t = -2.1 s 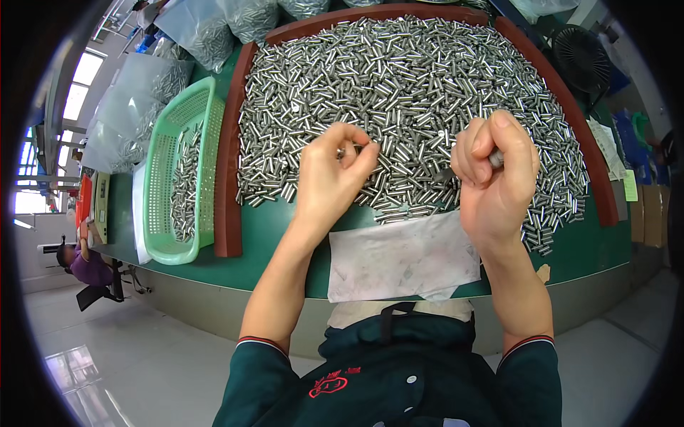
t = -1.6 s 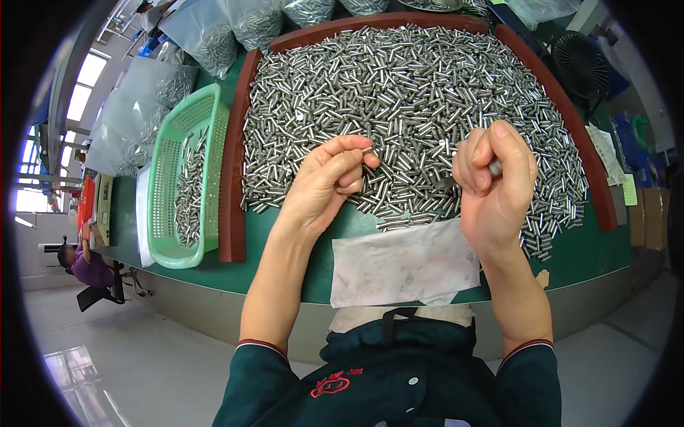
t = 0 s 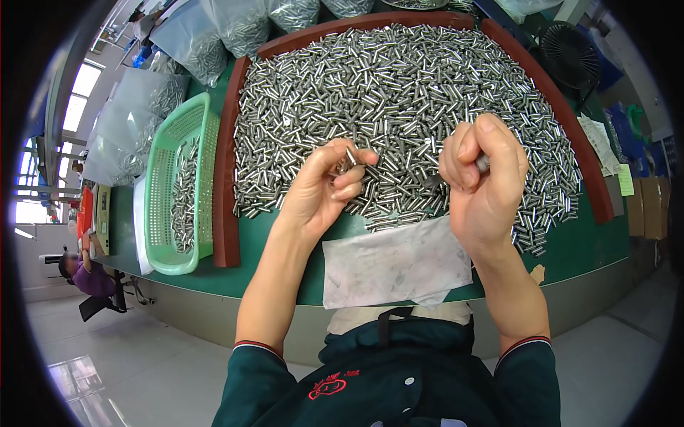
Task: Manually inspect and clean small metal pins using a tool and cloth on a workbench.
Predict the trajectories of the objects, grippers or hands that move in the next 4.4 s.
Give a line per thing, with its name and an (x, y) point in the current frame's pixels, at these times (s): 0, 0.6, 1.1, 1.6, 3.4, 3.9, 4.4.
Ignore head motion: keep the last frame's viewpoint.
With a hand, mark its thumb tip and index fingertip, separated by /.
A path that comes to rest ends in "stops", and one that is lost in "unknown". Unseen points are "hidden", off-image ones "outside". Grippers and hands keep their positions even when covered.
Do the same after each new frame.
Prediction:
left hand: (343, 147)/(350, 151) (338, 147)/(353, 149) (153, 157)/(152, 155) (337, 160)/(338, 151) (341, 152)/(351, 143) (348, 155)/(350, 145) (350, 160)/(351, 150)

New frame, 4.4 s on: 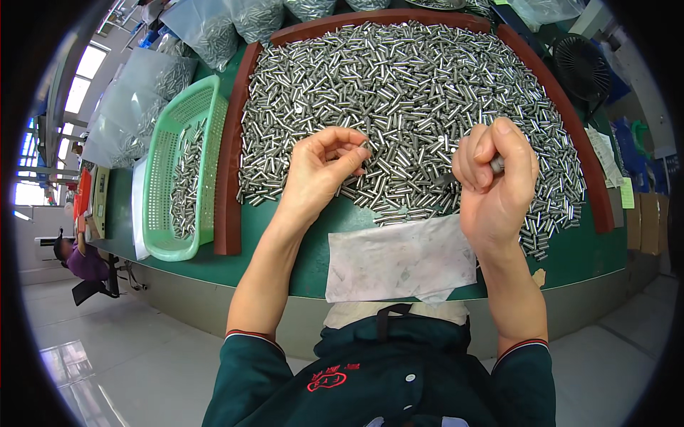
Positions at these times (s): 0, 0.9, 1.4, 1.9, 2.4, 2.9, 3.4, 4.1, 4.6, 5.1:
flat metal scraper tool: (470, 173) (465, 174) (467, 174) (467, 173) (476, 170) (476, 173) (476, 175) (471, 174) (475, 172) (447, 219)
small bunch of metal pins: (362, 146) (357, 174) (374, 158) (371, 156) (383, 167) (374, 163) (384, 154) (367, 166) hidden hidden
left hand: (363, 152)/(364, 143) (364, 176)/(360, 170) (365, 161)/(369, 157) (366, 156)/(377, 148) (381, 155)/(384, 161) (397, 167)/(391, 165) (378, 156)/(386, 150) (368, 145)/(382, 149) (167, 155)/(167, 155) (374, 268)/(378, 260)

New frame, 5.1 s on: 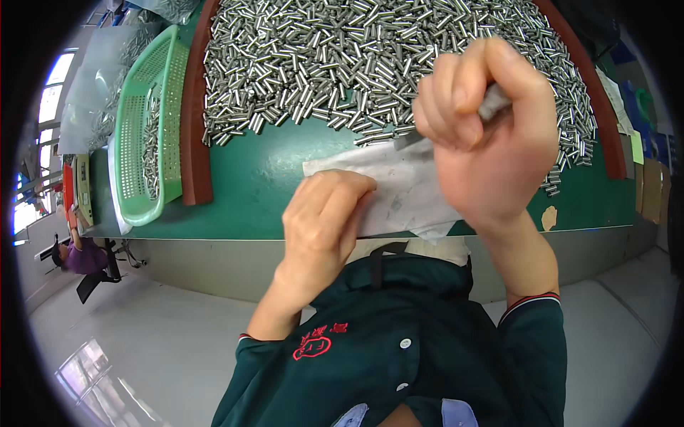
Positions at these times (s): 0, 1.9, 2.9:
flat metal scraper tool: (449, 117) (396, 178) (392, 189)
right hand: (496, 46)/(472, 105) (447, 96)/(439, 156) (447, 137)/(435, 189)

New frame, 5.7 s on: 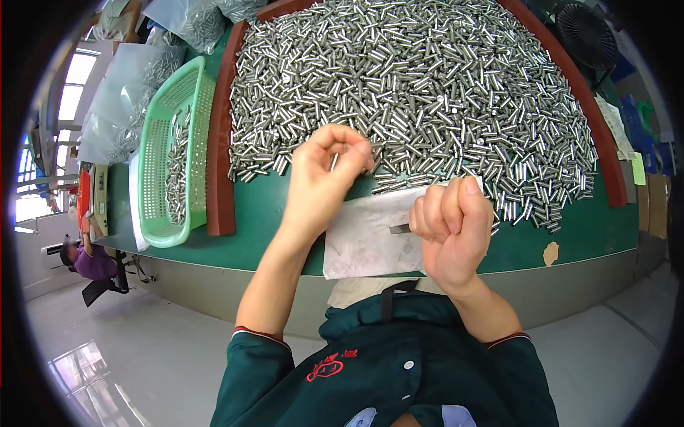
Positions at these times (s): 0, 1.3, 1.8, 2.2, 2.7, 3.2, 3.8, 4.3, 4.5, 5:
small bunch of metal pins: (336, 161) (339, 160) (380, 176) (368, 158) (358, 152) (346, 146) (334, 143) (172, 155) hidden hidden
left hand: (364, 146)/(362, 145) (335, 150)/(356, 142) (388, 182)/(384, 172) (378, 167)/(375, 161) (377, 170)/(378, 159) (336, 142)/(354, 136) (326, 134)/(348, 133) (168, 159)/(181, 141) (138, 163)/(136, 151) (333, 175)/(334, 165)

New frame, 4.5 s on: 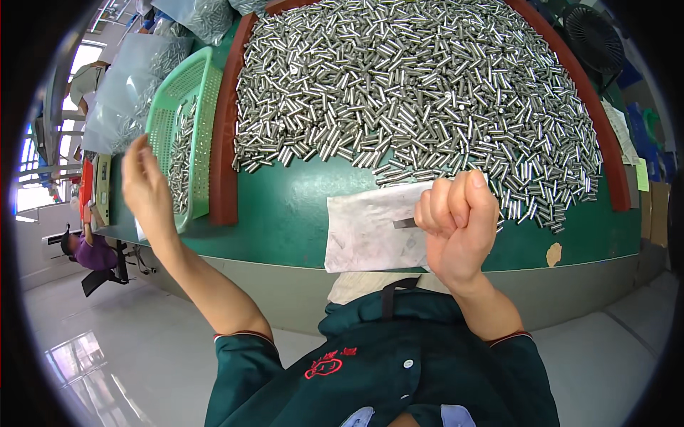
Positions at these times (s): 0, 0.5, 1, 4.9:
left hand: (144, 151)/(142, 139) (339, 168)/(341, 159) (331, 177)/(330, 166) (347, 163)/(338, 160)

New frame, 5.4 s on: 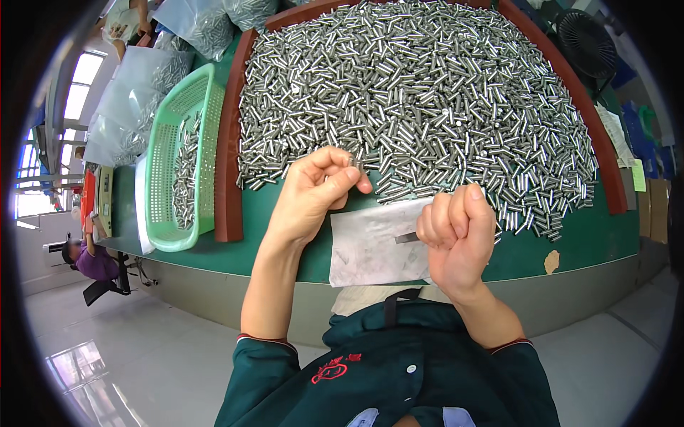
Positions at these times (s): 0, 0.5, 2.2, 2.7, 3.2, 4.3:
small bunch of metal pins: (353, 163) (351, 161) (321, 178) (342, 158) (333, 159) (335, 205)
left hand: (355, 170)/(353, 170) (354, 170)/(351, 160) (353, 167)/(347, 178) (339, 159)/(344, 164) (318, 152)/(330, 153) (362, 199)/(362, 194)

